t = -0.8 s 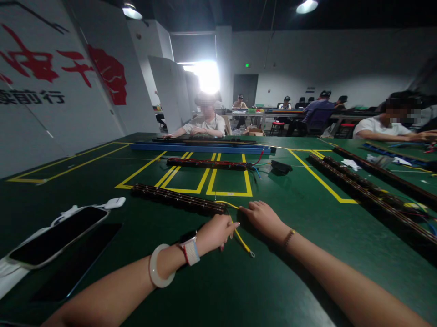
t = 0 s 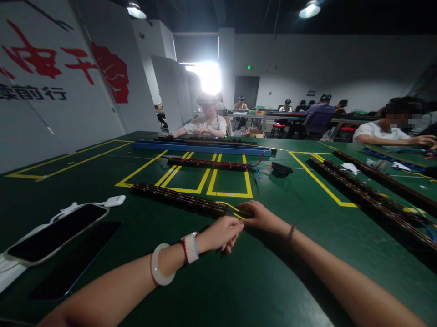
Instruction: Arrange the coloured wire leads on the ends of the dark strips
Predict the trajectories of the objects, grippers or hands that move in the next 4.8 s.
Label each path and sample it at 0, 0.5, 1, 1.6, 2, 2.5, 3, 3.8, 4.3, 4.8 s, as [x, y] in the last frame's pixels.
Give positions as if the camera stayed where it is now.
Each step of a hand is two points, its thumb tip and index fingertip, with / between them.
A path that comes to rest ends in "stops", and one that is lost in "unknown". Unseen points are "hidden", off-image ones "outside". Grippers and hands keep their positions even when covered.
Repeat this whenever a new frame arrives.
short dark strip with yellow leads: [182, 199] [181, 199] [181, 199] [180, 200] [179, 199] [179, 199] [180, 200] [175, 203] [178, 188] [198, 169]
left hand: [245, 225]/[238, 235] [242, 215]/[245, 226] [235, 210]/[239, 215] [234, 208]/[241, 216] [236, 213]/[239, 217] [238, 214]/[241, 218] [241, 219]/[235, 238] [252, 268]/[239, 264] stops
right hand: [240, 223]/[238, 208] [243, 213]/[242, 214] [239, 227]/[234, 222] [249, 221]/[239, 215] [249, 213]/[242, 207] [245, 213]/[243, 209] [247, 213]/[245, 212] [220, 221]/[224, 206] [224, 193]/[230, 189] [228, 174]/[233, 171]

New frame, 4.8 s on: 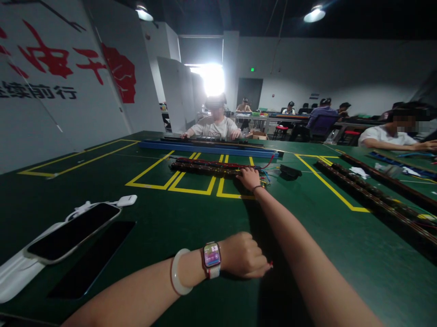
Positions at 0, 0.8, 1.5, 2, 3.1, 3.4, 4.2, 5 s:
long dark strip with red and blue leads: [374, 204] [381, 202] [382, 200] hidden [202, 198] [200, 199] [207, 200] [214, 206]
left hand: [268, 271]/[255, 265] [267, 265]/[254, 263] [267, 265]/[253, 263] [268, 266]/[254, 263] [269, 275]/[254, 269] [268, 273]/[254, 268] [301, 243]/[303, 267] [285, 221]/[294, 232]
right hand: [237, 176]/[242, 172] [372, 203]/[392, 203] [382, 203]/[401, 206] unknown

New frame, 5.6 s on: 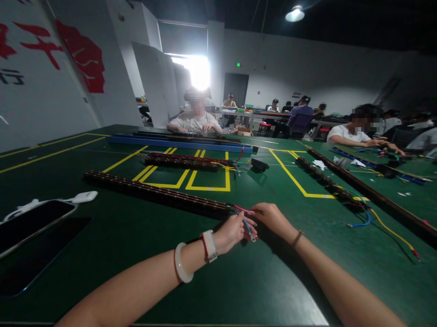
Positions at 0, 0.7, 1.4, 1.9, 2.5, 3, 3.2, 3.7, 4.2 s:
left hand: [243, 212]/[254, 224] [245, 214]/[249, 221] [245, 211]/[244, 229] [246, 212]/[251, 227] [242, 208]/[242, 216] [243, 209]/[248, 221] [242, 209]/[247, 219] [241, 213]/[247, 222] [243, 212]/[249, 218]
right hand: [250, 212]/[250, 215] [251, 206]/[251, 202] [241, 224]/[243, 202] [247, 213]/[246, 213] [243, 220]/[240, 221] [243, 222]/[253, 221] [243, 222]/[253, 226] [248, 204]/[256, 207] [247, 205]/[253, 208]

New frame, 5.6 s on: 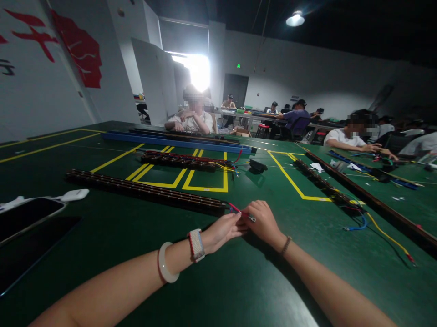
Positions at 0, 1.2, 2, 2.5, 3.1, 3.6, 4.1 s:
long dark strip with red and blue leads: [150, 192] [148, 193] [149, 191] [152, 191] [147, 193] [153, 192] [191, 180]
left hand: [242, 216]/[245, 218] [241, 208]/[245, 220] [238, 211]/[244, 222] [240, 212]/[237, 228] [228, 211]/[219, 226] [167, 199]/[169, 187] [189, 184]/[190, 170]
right hand: [245, 214]/[244, 216] [244, 221]/[251, 226] [246, 207]/[253, 210] [246, 208]/[254, 211] [242, 209]/[242, 201] [223, 205]/[227, 200] [255, 190]/[258, 183]

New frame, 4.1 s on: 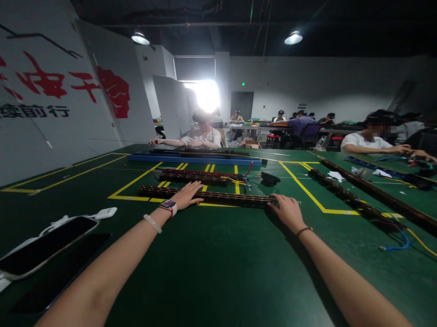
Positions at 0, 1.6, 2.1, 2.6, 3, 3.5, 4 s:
long dark strip with red and blue leads: [205, 196] [211, 187] stops
dark strip with yellow, blue and red leads: [345, 195] [345, 195] [348, 198] [344, 199] [283, 170] [194, 208] [179, 216]
left hand: [203, 200]/[203, 186] [206, 213]/[211, 196] [204, 224]/[208, 208] [203, 223]/[208, 208] [203, 225]/[211, 210] [204, 226]/[209, 207] [205, 226]/[210, 211]
right hand: [269, 203]/[271, 196] [368, 214]/[392, 209] [359, 213]/[382, 220] [358, 212]/[370, 212] [309, 193]/[318, 190] [229, 219]/[234, 214] [225, 226]/[226, 216]

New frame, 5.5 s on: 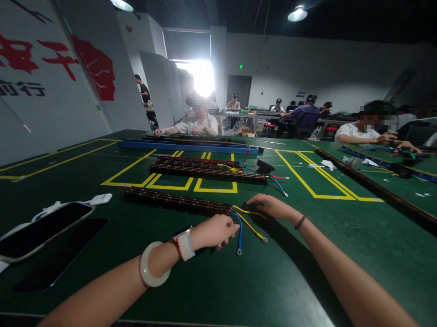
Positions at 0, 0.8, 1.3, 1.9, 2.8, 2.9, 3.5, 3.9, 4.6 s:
left hand: [241, 225]/[235, 235] [244, 224]/[246, 224] [242, 216]/[249, 224] [242, 209]/[248, 213] [245, 213]/[248, 217] [244, 212]/[249, 217] [244, 210]/[249, 215] [245, 211]/[249, 215] [246, 214]/[253, 214]
right hand: [254, 208]/[246, 206] [242, 224]/[243, 220] [242, 217]/[243, 217] [244, 219]/[239, 217] [248, 217]/[252, 219] [248, 216]/[253, 219] [249, 217]/[249, 219] [248, 219]/[249, 223] [246, 220]/[248, 226]

